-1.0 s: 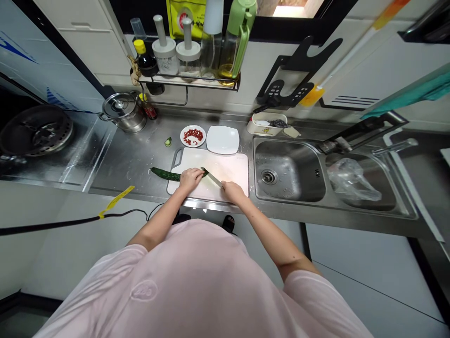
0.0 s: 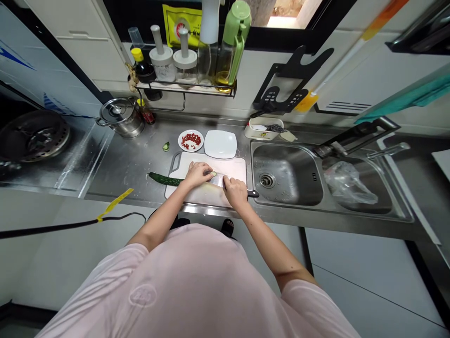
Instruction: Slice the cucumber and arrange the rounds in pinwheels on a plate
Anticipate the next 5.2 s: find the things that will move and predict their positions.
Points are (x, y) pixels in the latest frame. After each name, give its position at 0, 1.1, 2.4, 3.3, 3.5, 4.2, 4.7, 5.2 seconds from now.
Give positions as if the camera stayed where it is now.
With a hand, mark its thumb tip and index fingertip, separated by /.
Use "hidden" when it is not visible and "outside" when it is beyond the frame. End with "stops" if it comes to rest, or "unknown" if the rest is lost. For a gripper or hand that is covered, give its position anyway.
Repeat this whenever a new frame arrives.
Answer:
kitchen knife with black handle: (226, 183) (224, 181) (224, 180) (211, 180) (211, 180) (211, 182) (215, 187) (217, 188)
thin cucumber slice: (213, 175) (184, 155) stops
left hand: (213, 174)/(212, 172) (183, 157)/(183, 154) (192, 173)/(192, 171) (201, 180)/(202, 177) stops
right hand: (226, 184)/(225, 178) (231, 189)/(232, 184) (231, 188)/(231, 181) (215, 186)/(217, 186) (215, 186)/(217, 186) (216, 188)/(217, 188) (222, 193)/(223, 194) (223, 193)/(225, 194)

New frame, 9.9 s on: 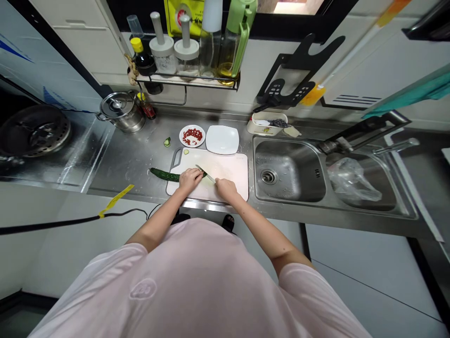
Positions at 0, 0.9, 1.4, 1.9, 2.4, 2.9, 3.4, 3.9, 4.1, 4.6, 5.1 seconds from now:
kitchen knife with black handle: (212, 178) (211, 177) (209, 177) (210, 177) (216, 181) (221, 176) (226, 178) stops
thin cucumber slice: hidden hidden hidden hidden hidden (211, 169) (209, 170) (208, 169) (198, 159) (188, 152) (189, 152)
left hand: (203, 175)/(203, 175) (202, 175)/(203, 174) (202, 175)/(203, 175) (202, 175)/(203, 174) (202, 175)/(203, 174) (194, 167)/(196, 164) (208, 171)/(208, 168) (207, 169)/(206, 168) (197, 161)/(196, 159) (186, 153)/(186, 151) (186, 154)/(188, 152)
right hand: (218, 184)/(218, 184) (218, 182)/(216, 183) (216, 182)/(215, 182) (217, 182)/(216, 182) (222, 186)/(224, 187) (228, 182)/(229, 178) (228, 182)/(228, 176) (228, 183)/(228, 178) (230, 184)/(231, 179) stops

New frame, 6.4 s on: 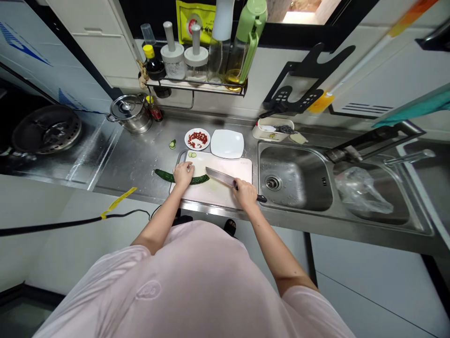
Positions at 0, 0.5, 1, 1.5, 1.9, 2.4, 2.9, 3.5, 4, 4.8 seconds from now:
kitchen knife with black handle: (227, 179) (223, 174) (220, 178) (217, 179) (216, 180) (215, 181) (219, 185) (217, 182) (211, 177) (214, 181)
left hand: (192, 166)/(192, 164) (197, 174)/(197, 172) (203, 177)/(204, 176) (206, 178)/(207, 177) stops
right hand: (235, 188)/(235, 182) (230, 182)/(230, 178) (224, 184)/(226, 184) (222, 185)/(223, 185) (222, 186)/(222, 187) (220, 186)/(221, 187) (226, 193)/(227, 193) (223, 188)/(223, 189) (216, 182)/(215, 183) (219, 186)/(219, 186)

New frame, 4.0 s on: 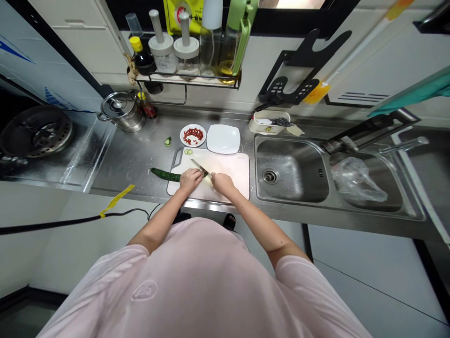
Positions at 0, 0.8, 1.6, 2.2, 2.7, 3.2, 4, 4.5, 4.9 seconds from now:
kitchen knife with black handle: (208, 174) (211, 177) (214, 180) (206, 174) (209, 175) (208, 174) (208, 174) (209, 176) (214, 181)
right hand: (213, 178)/(213, 179) (216, 182)/(216, 183) (219, 185)/(219, 185) (213, 178)/(212, 179) (215, 180)/(214, 181) (214, 179)/(213, 180) (215, 180)/(212, 180) (215, 180)/(213, 181) (221, 186)/(220, 186)

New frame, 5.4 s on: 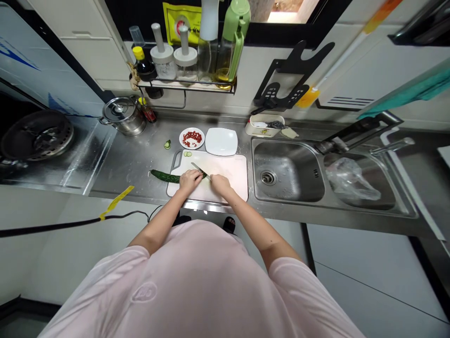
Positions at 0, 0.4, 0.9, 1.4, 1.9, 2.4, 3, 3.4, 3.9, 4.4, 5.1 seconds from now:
kitchen knife with black handle: (207, 176) (212, 180) (217, 179) (220, 180) (222, 182) (226, 180) (226, 179) (226, 179) (225, 178) (216, 177) (211, 178)
thin cucumber slice: hidden hidden (213, 174) (213, 172) (212, 174) (193, 157) stops
left hand: (202, 176)/(203, 176) (202, 176)/(203, 176) (200, 175)/(200, 174) (208, 173)/(206, 167) (211, 173)/(211, 172) (192, 158)/(191, 156) (190, 155)/(191, 153) (190, 155)/(191, 155) (192, 165)/(193, 162) (201, 176)/(201, 175) (201, 177)/(203, 175)
right hand: (214, 181)/(212, 181) (219, 185)/(217, 186) (224, 188)/(224, 184) (223, 188)/(225, 178) (224, 188)/(225, 180) (230, 188)/(232, 183) (230, 188)/(231, 182) (231, 188)/(232, 182) (229, 186)/(230, 181) (220, 182)/(220, 183) (216, 182)/(217, 183)

